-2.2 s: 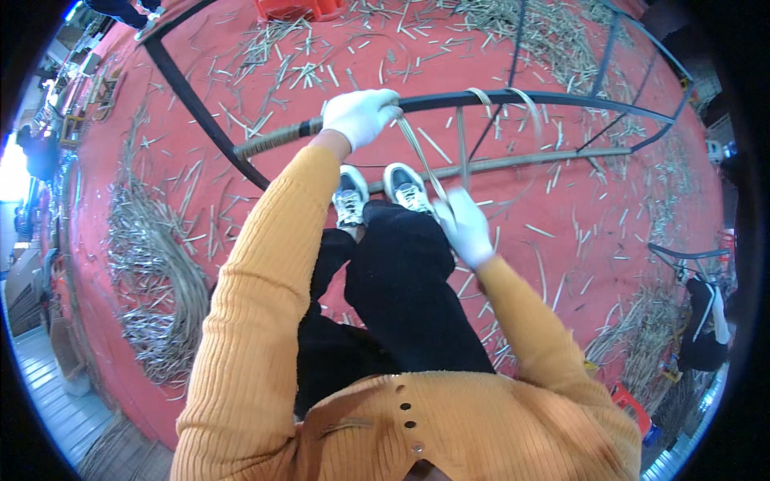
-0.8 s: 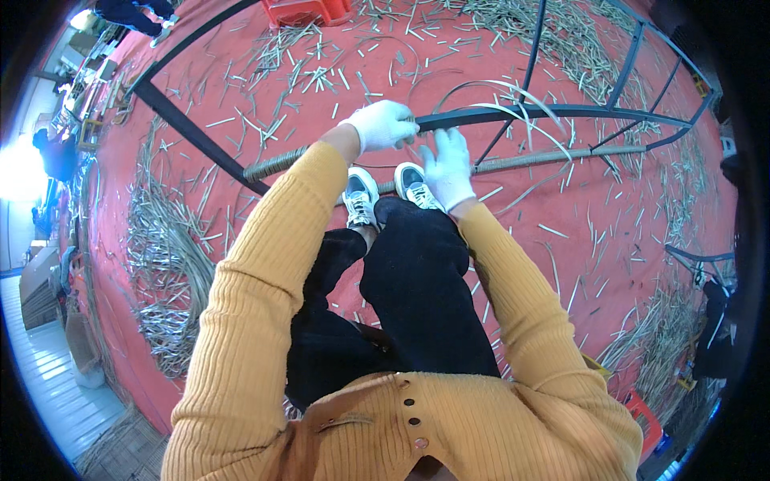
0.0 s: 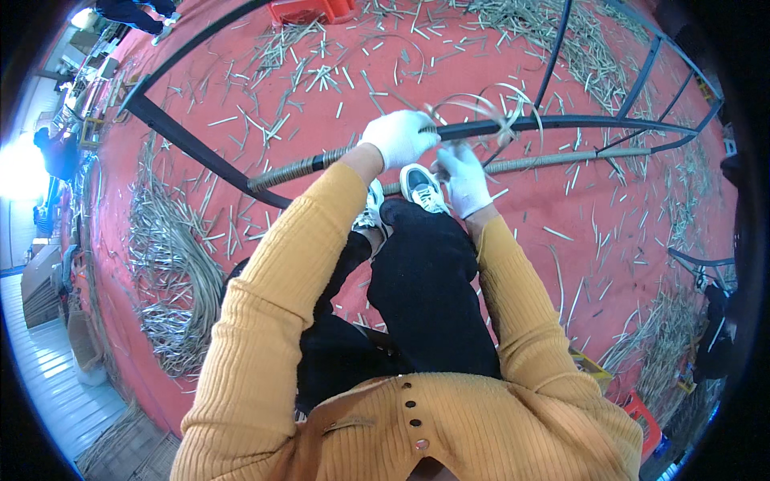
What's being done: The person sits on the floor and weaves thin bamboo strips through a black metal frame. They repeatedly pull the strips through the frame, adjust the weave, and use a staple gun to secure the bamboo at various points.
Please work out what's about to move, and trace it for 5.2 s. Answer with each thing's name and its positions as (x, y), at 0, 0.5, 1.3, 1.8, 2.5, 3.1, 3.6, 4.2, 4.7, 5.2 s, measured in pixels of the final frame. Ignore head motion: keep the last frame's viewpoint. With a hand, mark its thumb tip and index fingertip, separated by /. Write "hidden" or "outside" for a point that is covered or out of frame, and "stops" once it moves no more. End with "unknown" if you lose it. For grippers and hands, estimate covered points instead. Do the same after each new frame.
black metal frame: (527, 123) (530, 121) (506, 121) (499, 112) (499, 113) (497, 100) (489, 126) (488, 123) (487, 125) (486, 119)
thin bamboo wrapping strips: (475, 106) (502, 270) (403, 158) (486, 105) (517, 109) (478, 247) (402, 158) (406, 112) (500, 130) (506, 111)
left hand: (436, 138)/(429, 133) (433, 135)/(426, 126) (395, 130)/(394, 127) (405, 131)/(400, 127) (418, 134)/(413, 119) (420, 117)/(414, 110) (404, 149)/(397, 137) (411, 150)/(407, 131) (411, 136)/(407, 137) (424, 134)/(418, 129)
right hand: (441, 148)/(438, 140) (548, 356)/(535, 374) (410, 156)/(403, 169) (415, 155)/(420, 140) (442, 132)/(445, 122) (507, 353)/(512, 342) (405, 160)/(402, 158) (395, 91)/(401, 101) (424, 154)/(421, 163) (435, 150)/(440, 136)

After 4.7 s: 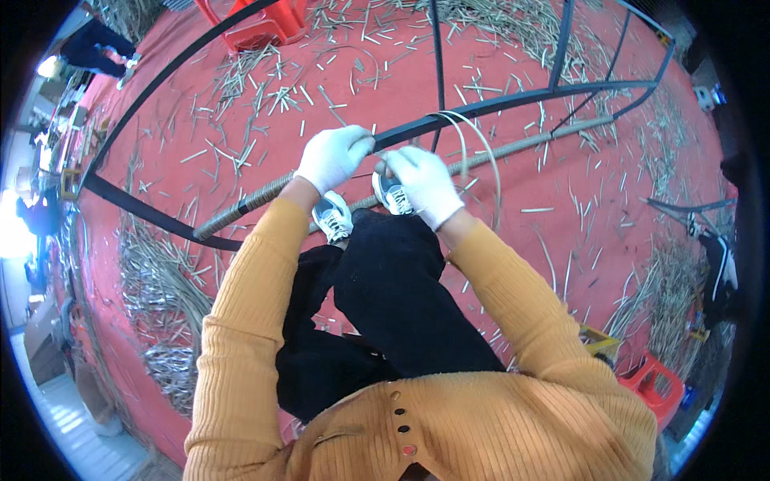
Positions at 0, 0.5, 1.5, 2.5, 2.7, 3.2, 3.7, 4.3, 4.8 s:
black metal frame: (442, 118) (440, 112) (436, 102) (428, 123) (428, 123) (429, 129) (426, 117) (416, 103) (442, 125)
thin bamboo wrapping strips: (455, 120) (457, 100) (409, 172) (376, 172) (372, 168) (364, 156) (416, 116) (429, 223) (377, 144)
left hand: (368, 142)/(365, 144) (382, 137)/(376, 134) (379, 124)/(375, 123) (370, 160)/(367, 135) (365, 155)/(360, 145) (354, 160)/(355, 142) (372, 145)/(364, 143) (365, 121)/(361, 120) (371, 149)/(369, 141)
right hand: (383, 158)/(383, 167) (393, 151)/(397, 137) (442, 182)/(441, 173) (377, 160)/(373, 171) (376, 165)/(372, 176) (366, 150)/(367, 158) (384, 165)/(388, 152) (479, 278)/(484, 273) (370, 122)/(374, 133)

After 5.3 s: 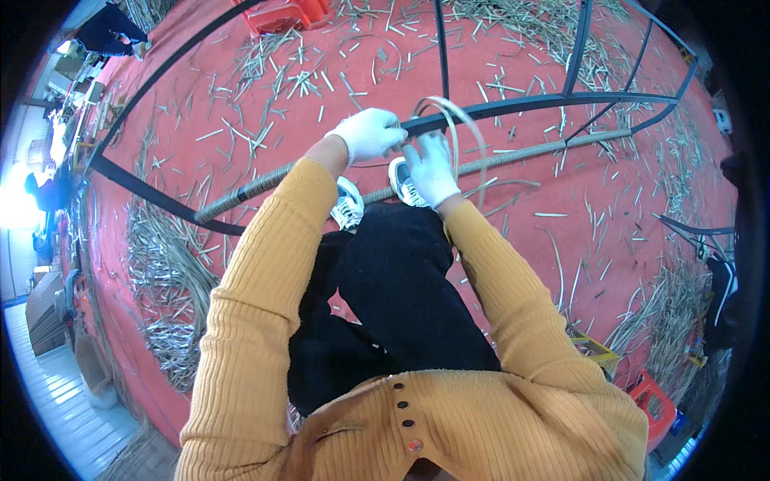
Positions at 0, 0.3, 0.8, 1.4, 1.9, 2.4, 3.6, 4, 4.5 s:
black metal frame: (448, 118) (471, 114) (450, 119) (448, 106) (473, 118) (448, 115) (465, 112) (462, 111) (439, 103)
thin bamboo wrapping strips: (451, 111) (483, 103) (444, 108) (436, 204) (397, 136) (394, 124) (420, 117) (411, 130) (425, 187)
left hand: (404, 133)/(398, 138) (401, 138)/(400, 125) (415, 136)/(410, 131) (386, 127)/(382, 124) (386, 150)/(385, 132) (397, 133)/(393, 135) (408, 139)/(402, 124) (410, 133)/(408, 135) (380, 128)/(379, 130)
right hand: (408, 150)/(407, 143) (408, 87)/(399, 110) (405, 144)/(402, 147) (498, 275)/(502, 271) (396, 109)/(390, 114) (399, 146)/(393, 156) (423, 114)/(409, 117) (417, 142)/(421, 131) (472, 248)/(466, 261)

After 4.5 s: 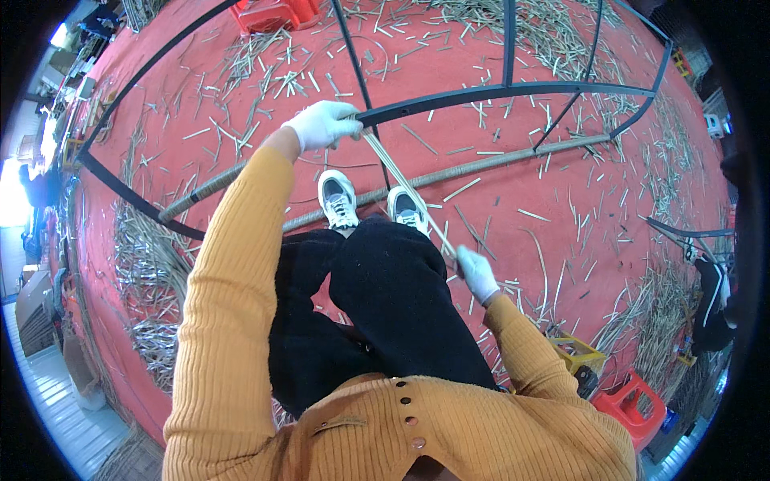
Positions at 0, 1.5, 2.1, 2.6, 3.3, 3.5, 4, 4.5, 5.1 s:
black metal frame: (421, 103) (433, 122) (433, 127) (433, 118) (421, 121) (425, 128) (455, 127) (421, 107) (417, 107)
thin bamboo wrapping strips: (407, 186) (375, 163) (338, 123) (359, 123) (392, 190) (383, 188) (373, 139) (406, 75) (368, 140)
left hand: (362, 128)/(362, 130) (365, 157)/(364, 138) (361, 138)/(369, 135) (363, 138)/(356, 136) (358, 147)/(348, 150) (361, 153)/(353, 157) (366, 162)/(350, 146) (369, 128)/(364, 117) (363, 128)/(363, 117)
right hand: (453, 248)/(448, 261) (374, 169)/(367, 183) (383, 131)/(373, 126) (361, 124)/(358, 129) (413, 222)/(408, 219) (394, 186)/(390, 178) (380, 99)/(366, 116) (381, 152)/(384, 141) (373, 139)/(374, 141)

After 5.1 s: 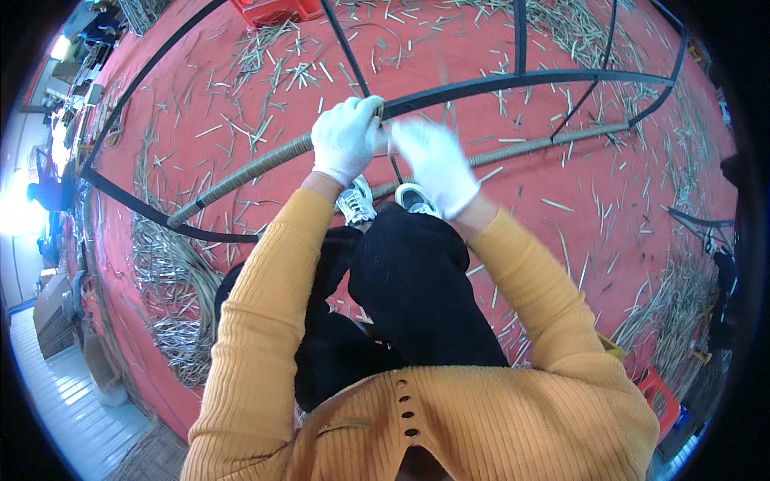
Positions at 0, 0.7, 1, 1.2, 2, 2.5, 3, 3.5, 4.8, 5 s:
black metal frame: (436, 95) (437, 95) (438, 95) (443, 100) (436, 120) (425, 106) (419, 103) (421, 102) (429, 111) (432, 109)
thin bamboo wrapping strips: (385, 132) (450, 73) (402, 119) (395, 130) (391, 147) (393, 92) (370, 65) (385, 128) (396, 80) (411, 126)
left hand: (380, 119)/(379, 108) (392, 116)/(382, 100) (392, 117)/(387, 96) (392, 125)/(388, 108) (379, 146)/(379, 127) (382, 126)/(376, 112) (370, 118)/(369, 108) (368, 122)/(367, 110) (404, 117)/(399, 113) (403, 116)/(399, 111)
right hand: (391, 132)/(392, 133) (403, 121)/(406, 103) (393, 122)/(389, 121) (396, 131)/(393, 147) (395, 153)/(389, 171) (382, 64)/(372, 81) (403, 119)/(403, 102) (395, 125)/(390, 140) (405, 133)/(411, 123) (414, 125)/(411, 141)

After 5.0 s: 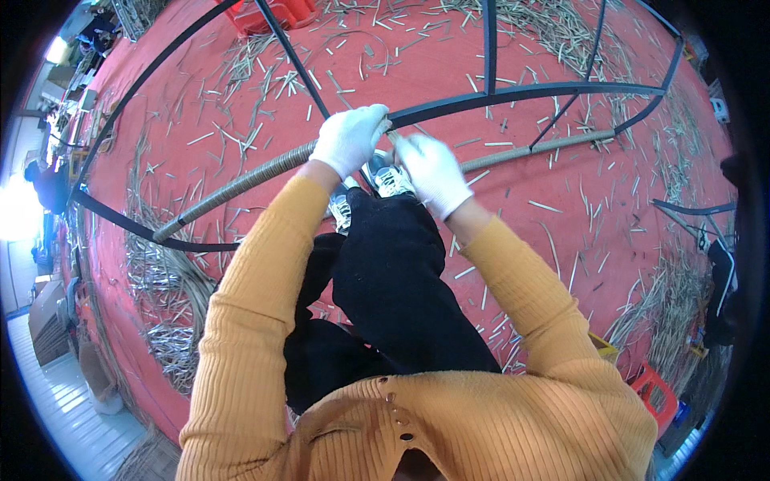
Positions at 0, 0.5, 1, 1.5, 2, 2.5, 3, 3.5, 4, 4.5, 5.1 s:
black metal frame: (415, 114) (412, 113) (422, 118) (419, 114) (420, 109) (424, 134) (465, 115) (463, 113) (463, 110) (429, 148) (422, 169)
thin bamboo wrapping strips: (395, 132) (402, 91) (400, 105) (409, 129) (412, 115) (414, 100) hidden hidden hidden (434, 109) (418, 129)
long thin bamboo strip: hidden hidden hidden hidden hidden hidden hidden (330, 367) (309, 383) (280, 442) (317, 359)
left hand: (386, 122)/(383, 117) (394, 122)/(388, 113) (402, 130)/(400, 112) (405, 127)/(402, 116) (418, 121)/(399, 119) (420, 146)/(406, 131) (223, 373)/(227, 368) (343, 353)/(347, 352) (304, 384)/(311, 378) (263, 469)/(260, 468) (352, 7)/(350, 2)
right hand: (398, 130)/(395, 146) (429, 109)/(420, 110) (393, 70)/(384, 93) (413, 133)/(409, 142) (421, 106)/(421, 100) (411, 118)/(425, 124) (457, 110)/(460, 115) (465, 112)/(465, 120) (458, 105)/(458, 110) (430, 129)/(441, 132) (422, 147)/(428, 148)

